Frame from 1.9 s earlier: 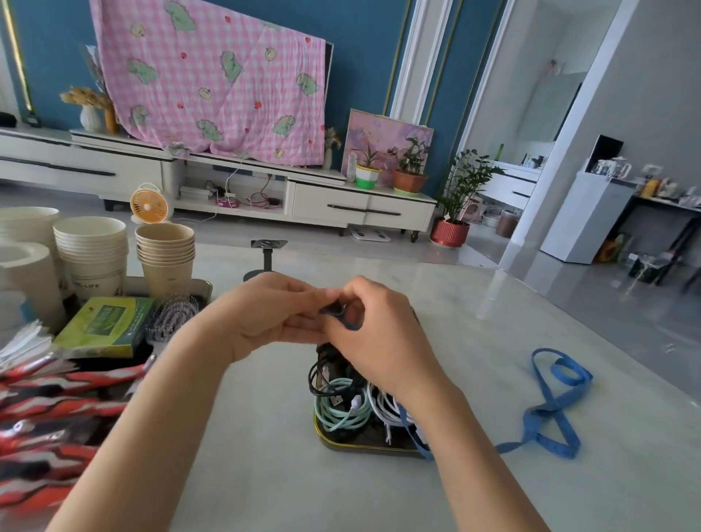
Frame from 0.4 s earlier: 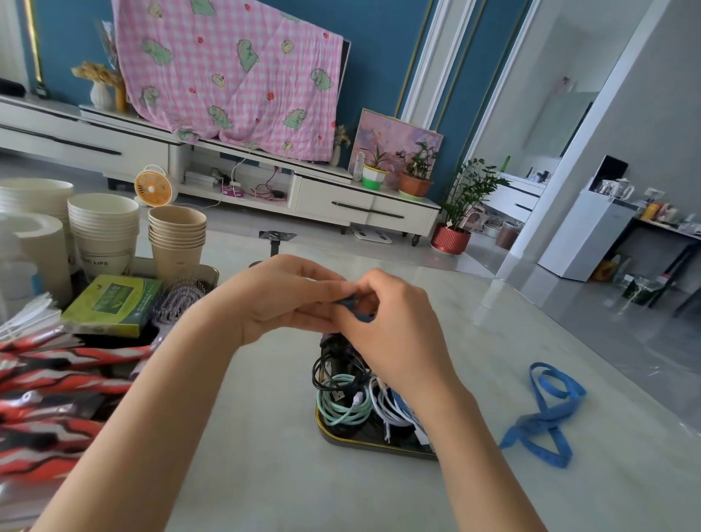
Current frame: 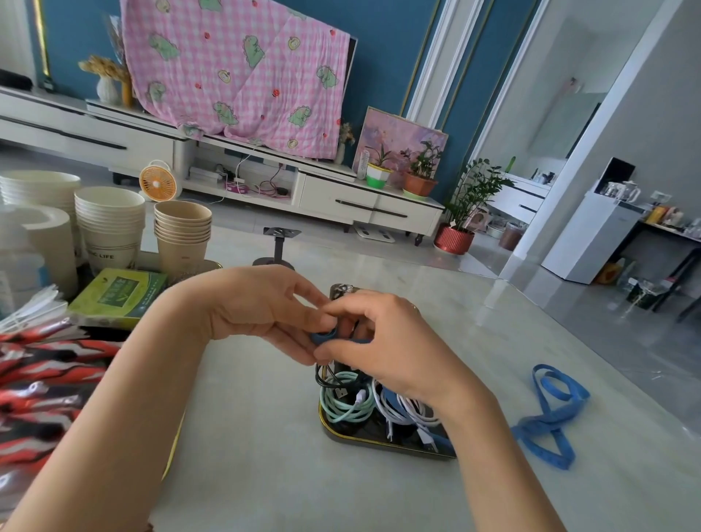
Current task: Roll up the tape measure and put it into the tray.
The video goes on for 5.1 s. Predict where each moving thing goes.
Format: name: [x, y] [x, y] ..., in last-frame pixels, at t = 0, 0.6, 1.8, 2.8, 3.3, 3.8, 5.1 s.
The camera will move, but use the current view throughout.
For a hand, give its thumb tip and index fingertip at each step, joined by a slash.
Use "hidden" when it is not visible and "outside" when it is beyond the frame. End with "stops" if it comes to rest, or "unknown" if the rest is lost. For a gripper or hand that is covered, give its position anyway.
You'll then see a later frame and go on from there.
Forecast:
blue soft tape measure: [326, 335] [333, 330] [386, 288] [384, 292] [354, 306] [356, 312] [359, 326]
left hand: [333, 328]/[339, 321] [342, 319]/[345, 317] [386, 275]/[391, 290] [382, 282]/[386, 298] [362, 292]/[362, 307] [355, 310]/[360, 321] [357, 325]/[357, 323]
right hand: [312, 350]/[307, 329] [327, 347]/[318, 320] [365, 283]/[390, 291] [361, 287]/[381, 291] [348, 312]/[344, 294] [342, 327]/[332, 293] [336, 345]/[324, 299]

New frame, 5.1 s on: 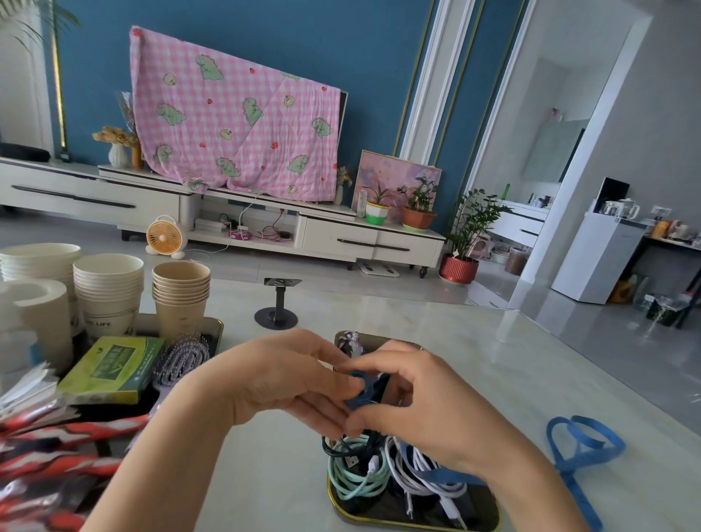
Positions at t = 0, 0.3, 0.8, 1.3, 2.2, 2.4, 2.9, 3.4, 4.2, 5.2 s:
blue soft tape measure: [364, 389] [379, 348] [358, 369] [370, 346] [377, 349] [361, 367] [380, 343] [354, 394] [363, 360] [382, 341]
left hand: [361, 389]/[362, 383] [375, 341]/[377, 357] [355, 353]/[358, 367] [375, 332]/[379, 348] [376, 339]/[384, 348] [359, 361]/[366, 368] [377, 336]/[386, 350] [358, 385]/[354, 406] [368, 343]/[364, 365] [380, 333]/[388, 344]
right hand: [340, 414]/[323, 363] [357, 352]/[359, 342] [343, 382]/[344, 358] [351, 340]/[368, 349] [354, 341]/[376, 350] [344, 385]/[335, 356] [362, 341]/[379, 347] [339, 410]/[333, 382] [335, 368]/[359, 366] [361, 340]/[371, 339]

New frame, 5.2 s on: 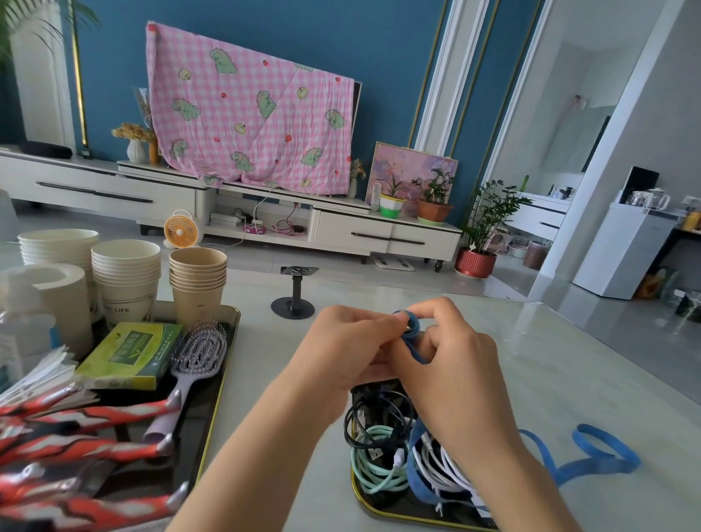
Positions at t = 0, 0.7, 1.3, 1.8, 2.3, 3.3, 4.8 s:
blue soft tape measure: [411, 327] [369, 355] [369, 390] [411, 331] [381, 374] [391, 355] [383, 356]
left hand: [409, 318]/[417, 330] [376, 332]/[381, 353] [372, 390]/[374, 412] [406, 322]/[412, 327] [384, 365]/[384, 349] [397, 340]/[401, 362] [380, 351]/[384, 370]
right hand: [389, 325]/[399, 324] [366, 365]/[359, 350] [357, 410]/[341, 362] [386, 326]/[419, 336] [374, 388]/[360, 347] [375, 367]/[377, 345] [377, 369]/[364, 340]

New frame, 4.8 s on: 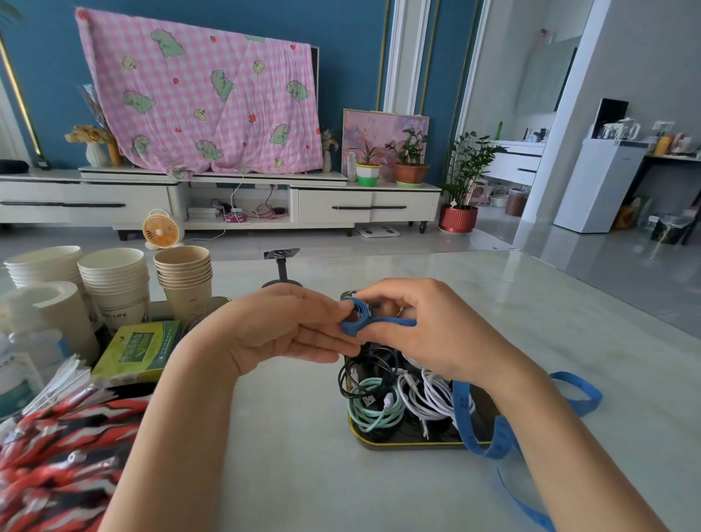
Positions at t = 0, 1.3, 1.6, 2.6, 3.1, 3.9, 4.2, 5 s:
blue soft tape measure: [356, 317] [382, 298] [397, 281] [377, 279] [373, 299] [382, 276] [377, 310] [379, 302]
left hand: [351, 313]/[360, 329] [379, 291]/[397, 303] [390, 276]/[404, 283] [406, 282]/[396, 284] [384, 307]/[390, 294] [378, 270]/[387, 272] [375, 303]/[382, 312] [378, 293]/[383, 293]
right hand: [352, 329]/[339, 306] [366, 310]/[365, 290] [374, 290]/[403, 279] [383, 297]/[401, 287] [368, 327]/[363, 299] [370, 289]/[385, 276] [370, 320]/[356, 290] [367, 313]/[353, 285]

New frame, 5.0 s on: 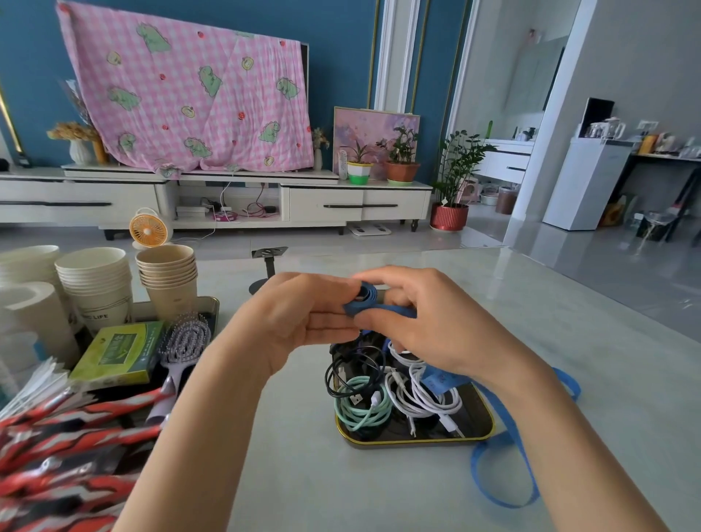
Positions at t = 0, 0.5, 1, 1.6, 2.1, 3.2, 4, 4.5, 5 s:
blue soft tape measure: [363, 299] [369, 280] [361, 305] [380, 279] [359, 312] [339, 302] [350, 292] [369, 272] [365, 300]
left hand: [362, 290]/[368, 290] [376, 256]/[396, 274] [360, 297]/[370, 304] [373, 275]/[388, 279] [356, 298]/[368, 315] [338, 279]/[350, 292] [344, 292]/[358, 297] [373, 264]/[390, 269] [368, 283]/[379, 293]
right hand: [350, 311]/[336, 282] [339, 289]/[378, 275] [349, 324]/[340, 293] [354, 286]/[388, 277] [350, 332]/[339, 297] [337, 319]/[341, 304] [340, 308]/[338, 286] [355, 271]/[381, 268] [352, 317]/[347, 294]

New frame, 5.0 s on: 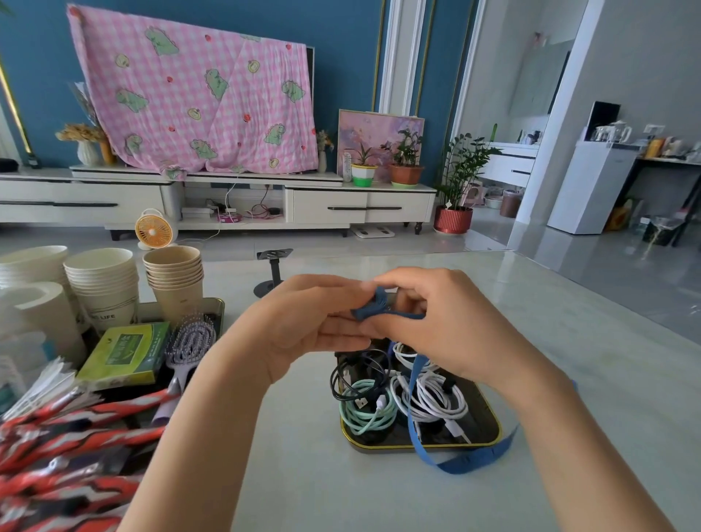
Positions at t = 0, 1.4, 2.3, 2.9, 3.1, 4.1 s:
blue soft tape measure: [373, 304] [339, 289] [338, 276] [313, 305] [306, 306] [325, 288]
left hand: [376, 286]/[387, 297] [337, 268]/[356, 284] [327, 252]/[351, 285] [311, 296]/[326, 305] [304, 291]/[327, 306] [329, 259]/[352, 279]
right hand: [360, 321]/[356, 297] [325, 307]/[333, 284] [309, 281]/[352, 290] [310, 323]/[301, 275] [297, 323]/[293, 294] [301, 305]/[325, 289]

